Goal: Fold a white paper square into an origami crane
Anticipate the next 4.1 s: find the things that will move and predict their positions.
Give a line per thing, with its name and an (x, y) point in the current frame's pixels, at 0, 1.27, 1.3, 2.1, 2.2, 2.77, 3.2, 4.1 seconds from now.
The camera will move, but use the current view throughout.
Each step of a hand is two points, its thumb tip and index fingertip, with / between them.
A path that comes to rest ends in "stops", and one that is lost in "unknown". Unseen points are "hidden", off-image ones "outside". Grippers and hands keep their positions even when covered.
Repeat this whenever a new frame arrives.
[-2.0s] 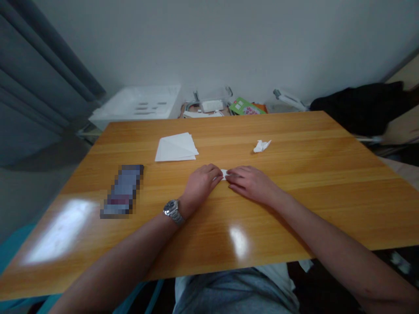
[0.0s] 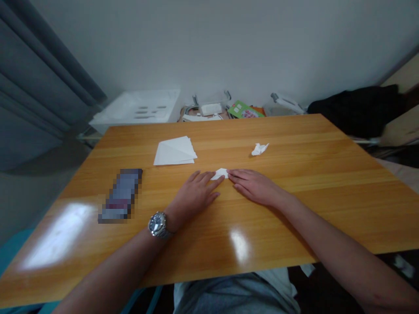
white paper folded into a narrow diamond: (222, 174) (221, 178) (222, 178) (222, 179) stops
left hand: (217, 192)/(224, 178) (217, 190)/(221, 179) (218, 190)/(222, 180) (219, 191)/(221, 180) (216, 188)/(221, 180) (217, 189)/(223, 181) (222, 189)/(223, 186) (220, 183)/(220, 182)
right hand: (235, 186)/(227, 178) (233, 189)/(223, 182) (233, 188)/(224, 181) (231, 189)/(224, 183) (231, 189)/(225, 184) (229, 187)/(225, 187) (227, 187)/(225, 186) (227, 182)/(226, 183)

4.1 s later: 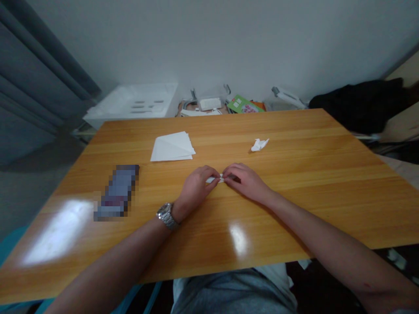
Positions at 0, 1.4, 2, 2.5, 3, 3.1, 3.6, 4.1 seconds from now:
left hand: (218, 179)/(219, 178) (219, 181)/(222, 180) (218, 187)/(222, 182) (217, 185)/(221, 179) (215, 185)/(221, 178) (213, 186)/(221, 178) (210, 191)/(215, 180) (219, 192)/(222, 178)

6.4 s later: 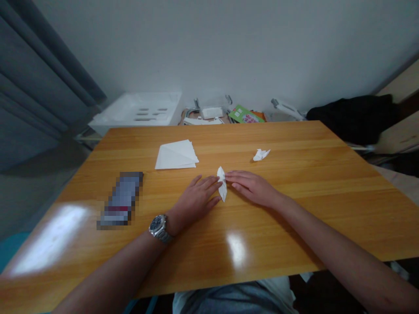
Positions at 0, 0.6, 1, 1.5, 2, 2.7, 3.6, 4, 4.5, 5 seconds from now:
left hand: (219, 198)/(223, 185) (220, 196)/(221, 185) (220, 192)/(220, 189) (218, 192)/(223, 188) (219, 191)/(222, 189) (219, 190)/(222, 190) stops
right hand: (233, 185)/(224, 181) (230, 190)/(224, 188) (228, 192)/(226, 193) (228, 191)/(224, 192) (229, 189)/(223, 191) (228, 188)/(224, 190) (226, 187)/(226, 189) (229, 186)/(229, 187) stops

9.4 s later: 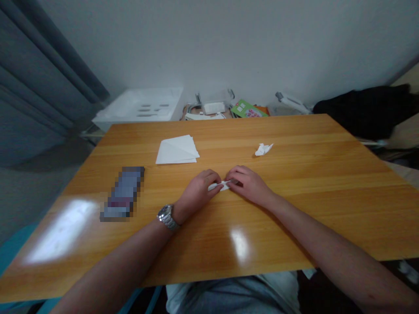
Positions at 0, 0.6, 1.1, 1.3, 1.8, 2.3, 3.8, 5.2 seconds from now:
left hand: (223, 186)/(221, 186) (223, 190)/(224, 187) (222, 189)/(223, 188) (222, 188)/(223, 185) (221, 186)/(226, 181) (220, 192)/(227, 183) (224, 197)/(229, 184) (225, 210)/(234, 192)
right hand: (228, 182)/(228, 183) (229, 184)/(228, 187) (230, 188)/(228, 189) (232, 188)/(226, 184) (233, 187)/(224, 178) (234, 186)/(225, 176) (230, 183)/(223, 170) (231, 184)/(223, 169)

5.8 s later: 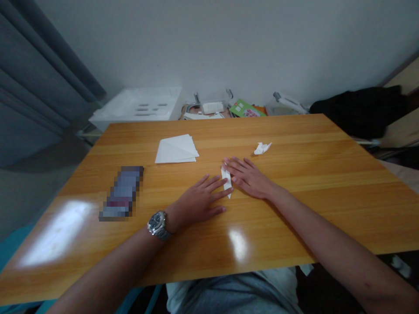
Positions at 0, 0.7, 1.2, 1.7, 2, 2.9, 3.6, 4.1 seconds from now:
left hand: (224, 209)/(233, 191) (225, 210)/(234, 191) (225, 211)/(234, 191) (222, 191)/(226, 176) (221, 189)/(224, 180) (219, 187)/(224, 181) stops
right hand: (231, 180)/(222, 165) (229, 182)/(220, 167) (232, 180)/(225, 174) (233, 181)/(223, 176) (232, 181)/(222, 176) (229, 184)/(224, 184) stops

